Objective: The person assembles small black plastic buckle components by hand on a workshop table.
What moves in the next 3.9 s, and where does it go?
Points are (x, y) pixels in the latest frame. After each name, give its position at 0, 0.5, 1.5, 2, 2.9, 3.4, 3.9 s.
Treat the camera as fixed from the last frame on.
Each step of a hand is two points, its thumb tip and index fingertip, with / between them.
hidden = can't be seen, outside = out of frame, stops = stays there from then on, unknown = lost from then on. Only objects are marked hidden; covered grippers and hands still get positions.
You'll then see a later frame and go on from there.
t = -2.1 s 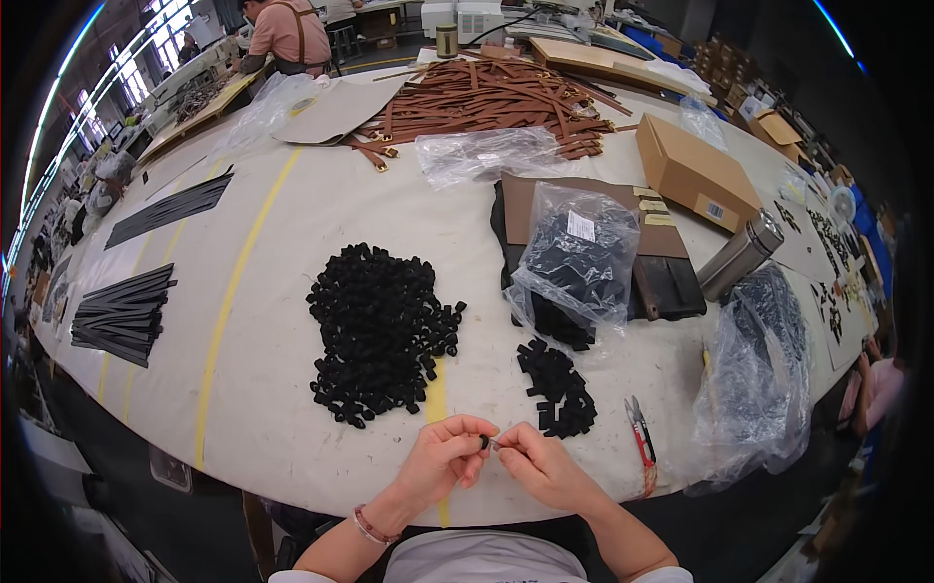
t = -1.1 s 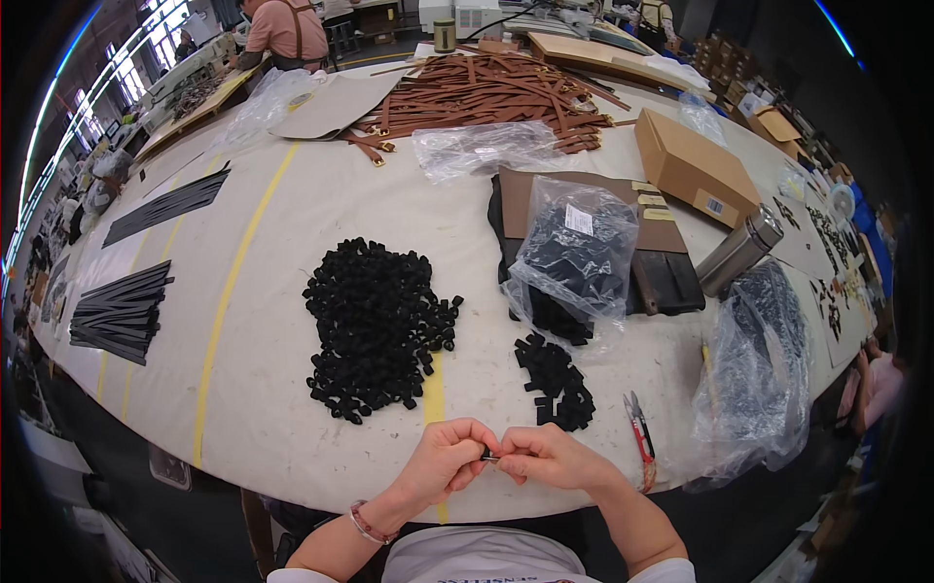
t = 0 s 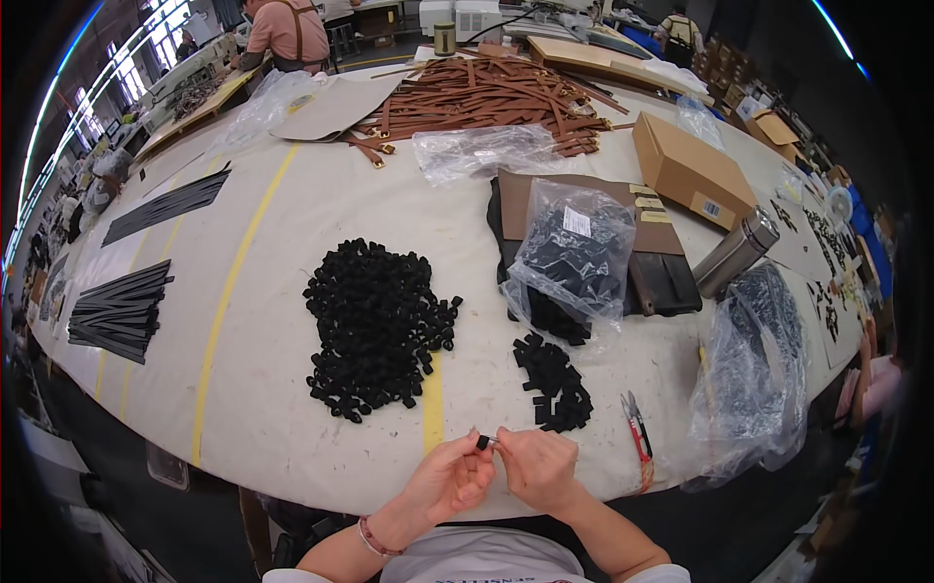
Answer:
metal tweezers: (498, 442) (542, 444) (511, 453) (520, 430) (529, 428) (520, 439) (497, 431)
small black loop: hidden (522, 461) (492, 457) (497, 429) (497, 446) (501, 464) (479, 429)
left hand: (471, 434)/(482, 457) (418, 384)/(402, 384) (482, 449)/(485, 452) (486, 443)/(486, 433) (491, 452)/(491, 452) (494, 466)/(491, 460) (473, 426)/(476, 421)
right hand: (504, 445)/(505, 436) (539, 455)/(544, 440) (502, 461)/(504, 449) (499, 441)/(501, 438) (504, 446)/(502, 438) (504, 465)/(508, 459) (499, 440)/(498, 439)

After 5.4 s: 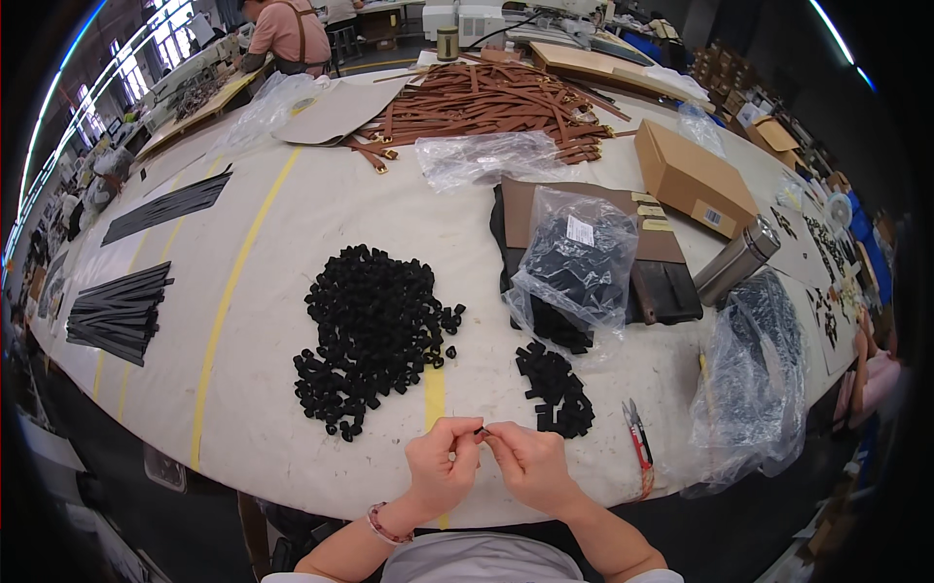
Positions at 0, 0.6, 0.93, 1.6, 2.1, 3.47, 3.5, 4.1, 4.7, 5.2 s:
metal tweezers: (487, 433) (498, 438) (489, 438) (569, 435) (479, 506) (472, 476) (471, 477) (466, 505) (465, 504) (483, 506)
small black loop: hidden hidden hidden hidden (514, 372) (512, 340) (511, 340) (539, 351) (534, 355) (523, 381)
left hand: (467, 434)/(474, 424) (472, 439)/(489, 453) (452, 431)/(460, 442) (528, 403)/(524, 393) (510, 382)/(509, 388) (508, 347)/(510, 359) (508, 347)/(510, 359) (531, 358)/(529, 370) (527, 358)/(528, 369) (517, 380)/(516, 387)
right hand: (491, 438)/(489, 434) (506, 441)/(507, 435) (489, 446)/(490, 435) (556, 432)/(561, 430) (467, 511)/(470, 502) (460, 481)/(462, 468) (459, 482)/(462, 470) (454, 510)/(454, 495) (456, 507)/(454, 494) (463, 501)/(466, 496)

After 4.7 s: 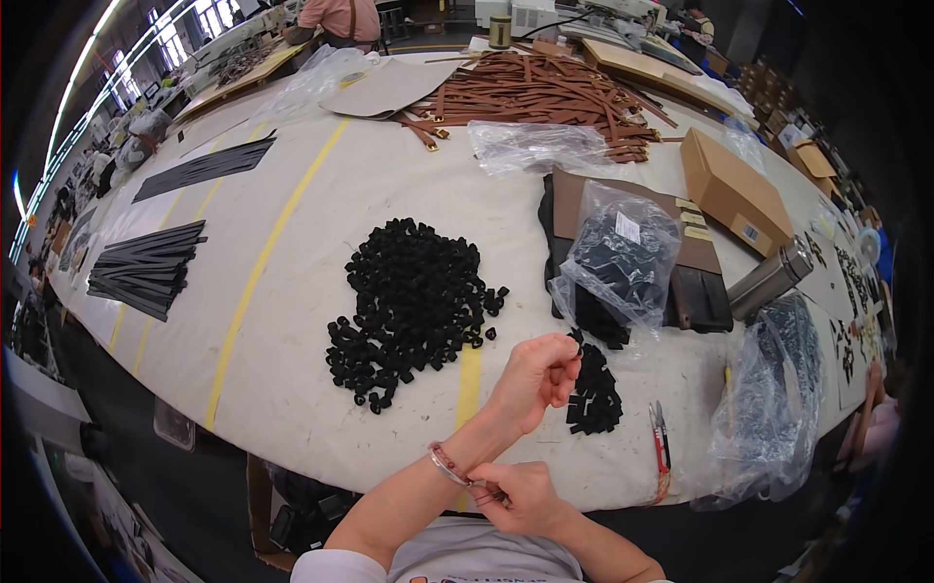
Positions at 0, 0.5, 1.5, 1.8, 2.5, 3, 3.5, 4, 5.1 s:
metal tweezers: (489, 488) (506, 492) (567, 423) (567, 424) (535, 445) (557, 429) (552, 434) (527, 434) (532, 416)
small black loop: (578, 344) (564, 369) (537, 415) (540, 416) (531, 439) (527, 453) (527, 436) (511, 425) (522, 413)
left hand: (571, 346)/(570, 358) (558, 368)/(556, 374) (526, 414)/(524, 427) (534, 425)/(530, 433) (525, 432)/(522, 433) (514, 451)/(515, 450) (522, 435)/(517, 432) (503, 426)/(516, 420) (508, 441)/(524, 433)
right hand: (479, 491)/(480, 476) (487, 485)/(492, 480) (541, 426)/(540, 418) (542, 428)/(545, 420) (542, 441)/(542, 439) (535, 450)/(533, 443) (531, 429)/(536, 430) (531, 442)/(526, 444) (531, 422)/(531, 418)

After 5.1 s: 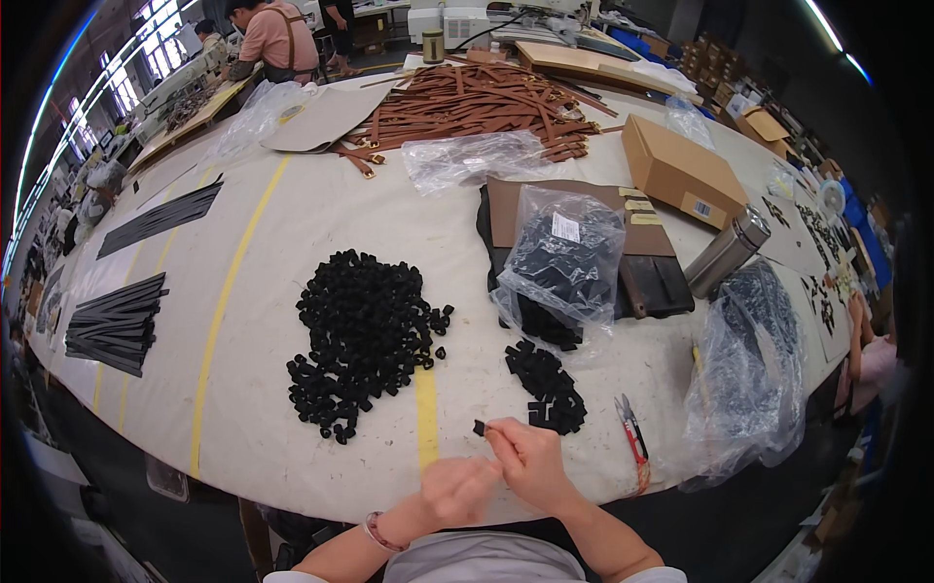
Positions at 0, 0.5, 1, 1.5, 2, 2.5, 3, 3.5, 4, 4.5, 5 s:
metal tweezers: (490, 429) (489, 449) (541, 410) (540, 408) (559, 431) (542, 437) (533, 438) (524, 448) (515, 439) (514, 439) (505, 446)
small black loop: (479, 427) (474, 451) (428, 429) (387, 408) stops
small black loop: hidden hidden hidden hidden (532, 422) (514, 441) (501, 442) (500, 444) (492, 445) (485, 447) (483, 452)
left hand: (469, 456)/(481, 447) (462, 443)/(480, 463) (422, 396)/(415, 413) (453, 383)/(462, 398) (527, 429)/(525, 421) (508, 440)/(507, 442) (494, 443)/(491, 445) (491, 452)/(484, 452) (489, 454)/(487, 452) (475, 450)/(479, 450) (474, 455)/(473, 454)
right hand: (490, 434)/(490, 430) (491, 453)/(499, 447) (542, 414)/(546, 405) (551, 411)/(547, 403) (535, 428)/(538, 428) (522, 446)/(521, 446) (509, 448)/(508, 446) (510, 444)/(511, 442) (500, 452)/(498, 448) stops

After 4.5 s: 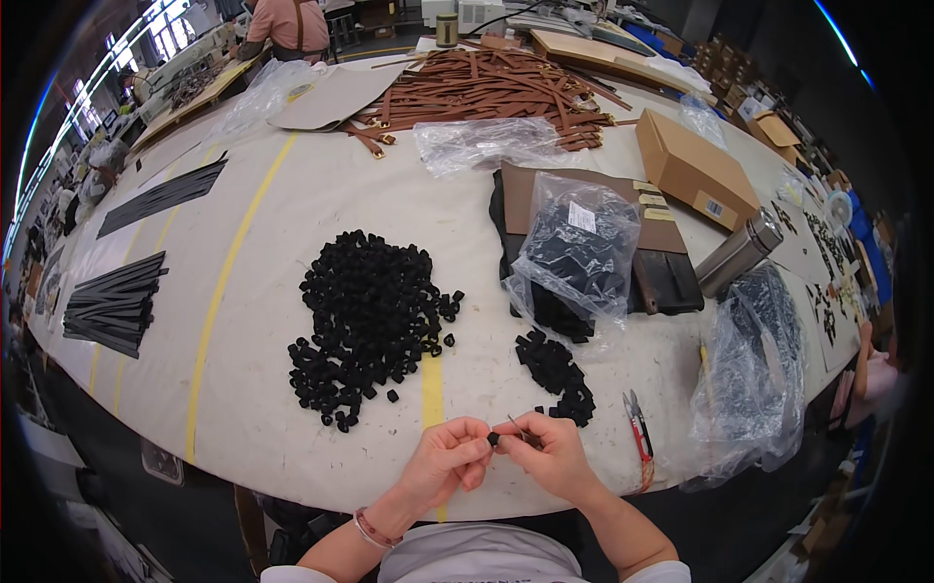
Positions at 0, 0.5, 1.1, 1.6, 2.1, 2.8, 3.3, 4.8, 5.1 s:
metal tweezers: (522, 431) (513, 439) (513, 437) (497, 424) (504, 430) (484, 439) (487, 439) (494, 434) (535, 419)
small black loop: (493, 439) (491, 444) (489, 441) (481, 453) (481, 444) (465, 432) (468, 435) (478, 435) (411, 393)
left hand: (483, 442)/(487, 442) (481, 447)/(481, 446) (484, 449)/(482, 449) (473, 459)/(471, 458) (471, 445)/(470, 444) (458, 433)/(470, 426) (459, 439)/(473, 430) (462, 428)/(482, 446) (428, 399)/(408, 400)
right hand: (506, 441)/(500, 433) (502, 444)/(502, 437) (501, 441)/(502, 439) (486, 447)/(481, 446) (482, 448)/(490, 443) (496, 448)/(491, 441) (491, 451)/(490, 446) (494, 437)/(500, 427) (523, 435)/(532, 418)

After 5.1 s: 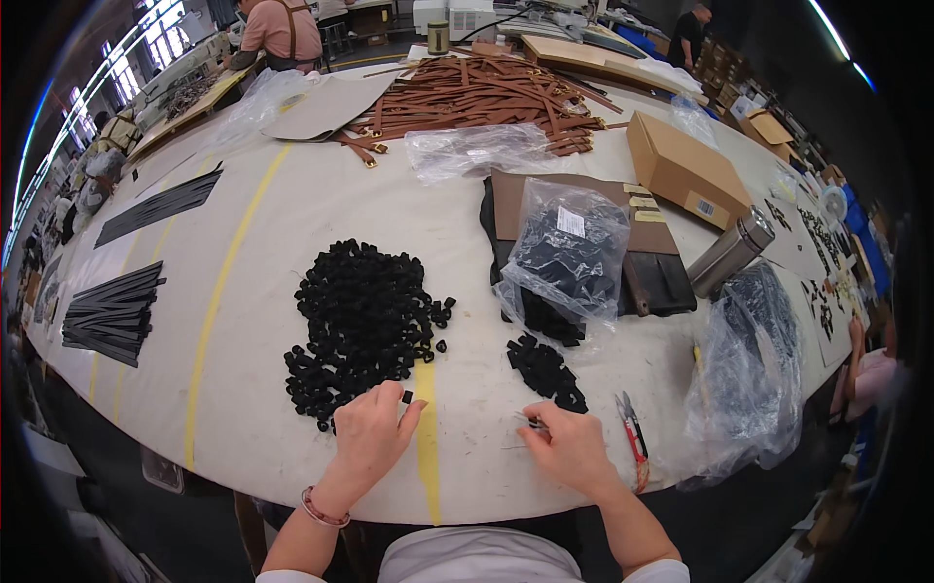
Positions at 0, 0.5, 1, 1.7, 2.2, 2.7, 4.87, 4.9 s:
metal tweezers: (530, 421) (554, 408) (516, 360) (510, 375) (521, 391) (523, 400) (476, 397) (476, 399)
small black loop: hidden hidden (488, 380) (485, 385) (498, 387) (494, 393) (464, 390) (463, 391)
left hand: (423, 403)/(404, 404) (518, 410)/(512, 399) (477, 382)/(484, 375) (477, 380)/(480, 383) (491, 392)/(482, 394) (489, 399)/(489, 398) (457, 390)/(469, 385) (457, 390)/(469, 386)
right hand: (518, 437)/(527, 420) (533, 411)/(541, 409) (498, 374)/(499, 376) (495, 387)/(491, 384) (508, 387)/(509, 384) (501, 397)/(505, 394) (483, 401)/(481, 405) (482, 402)/(481, 407)

